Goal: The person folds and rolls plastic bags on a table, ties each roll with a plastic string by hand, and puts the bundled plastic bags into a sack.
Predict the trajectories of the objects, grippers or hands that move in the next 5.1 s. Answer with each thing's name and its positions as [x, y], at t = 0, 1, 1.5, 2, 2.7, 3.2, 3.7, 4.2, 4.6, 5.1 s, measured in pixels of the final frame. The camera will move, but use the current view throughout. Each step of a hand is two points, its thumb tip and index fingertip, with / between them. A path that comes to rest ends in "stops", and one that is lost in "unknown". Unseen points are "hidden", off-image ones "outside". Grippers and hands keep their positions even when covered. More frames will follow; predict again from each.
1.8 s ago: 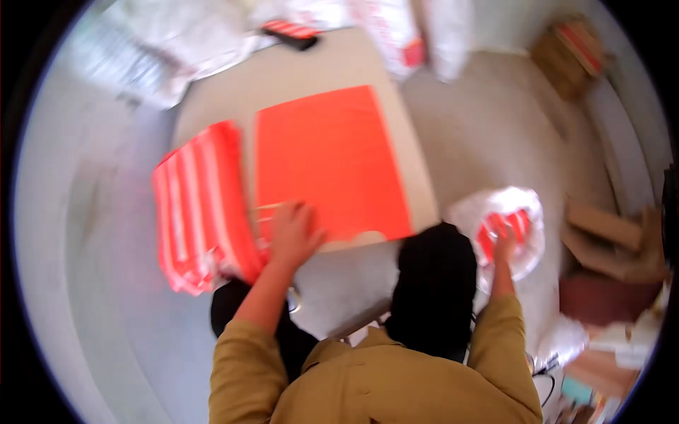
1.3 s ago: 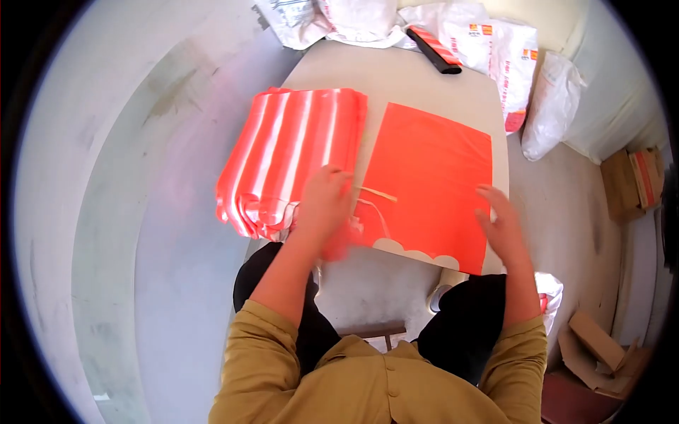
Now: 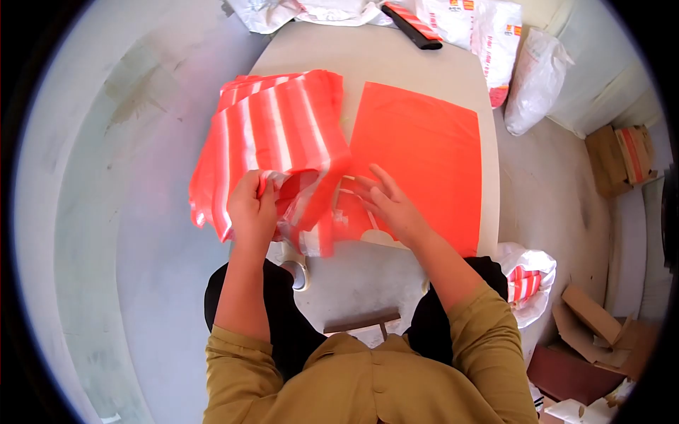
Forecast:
red and white striped plastic bag: [284, 143] [356, 161] [414, 170] [415, 175] [414, 178] [412, 176] [415, 173] [412, 171] [412, 171] [411, 166]
left hand: [265, 181]/[268, 180] [369, 227]/[375, 221] [414, 244]/[426, 232] [360, 237]/[360, 202] [362, 241]/[365, 210] [370, 243]/[373, 225] [410, 191]/[401, 185] [410, 206]/[417, 190] [413, 214]/[422, 197] [403, 223]/[421, 210]
right hand: [373, 186]/[371, 167] [426, 188]/[416, 172] [468, 217]/[473, 200] [466, 255]/[461, 245] [480, 253]/[474, 248] [486, 248]/[477, 242] [482, 240]/[473, 235] [451, 215]/[443, 215] [441, 223]/[433, 210] [429, 249]/[427, 244]

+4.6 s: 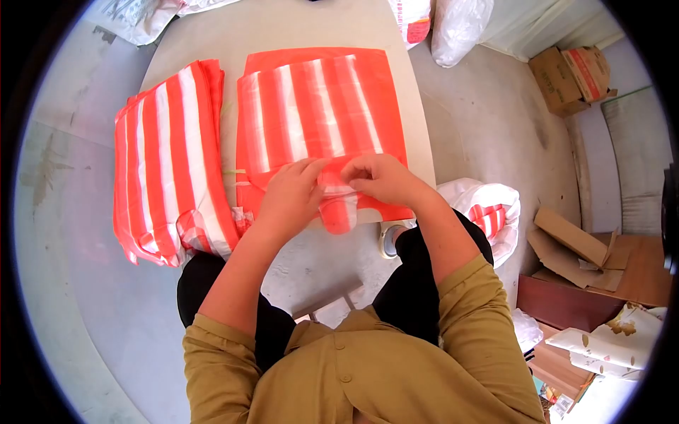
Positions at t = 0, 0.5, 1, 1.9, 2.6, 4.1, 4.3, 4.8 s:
red and white striped plastic bag: [314, 136] [311, 129] [310, 123] [308, 121] [308, 119] [309, 120] [314, 128] [325, 145]
left hand: [317, 187]/[324, 164] [311, 198]/[327, 179] [317, 195]/[322, 172] [317, 198]/[323, 175] [314, 188]/[321, 166] [309, 187]/[320, 165] [314, 199]/[323, 174] [308, 215]/[308, 206]
right hand: [353, 188]/[343, 175] [352, 219]/[346, 215] [338, 174]/[343, 172] [333, 191]/[331, 185] [348, 186]/[334, 174] [350, 178]/[335, 168] [357, 189]/[341, 179] [375, 195]/[365, 189]

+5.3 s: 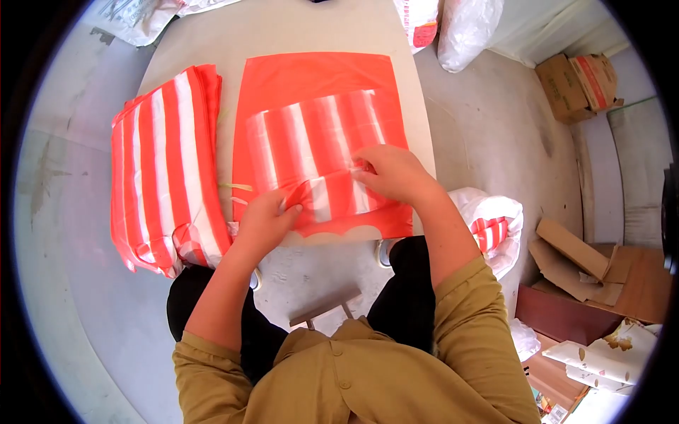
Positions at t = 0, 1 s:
left hand: [299, 209]/[288, 206] [289, 202]/[287, 180]
right hand: [360, 171]/[362, 163] [384, 180]/[376, 162]

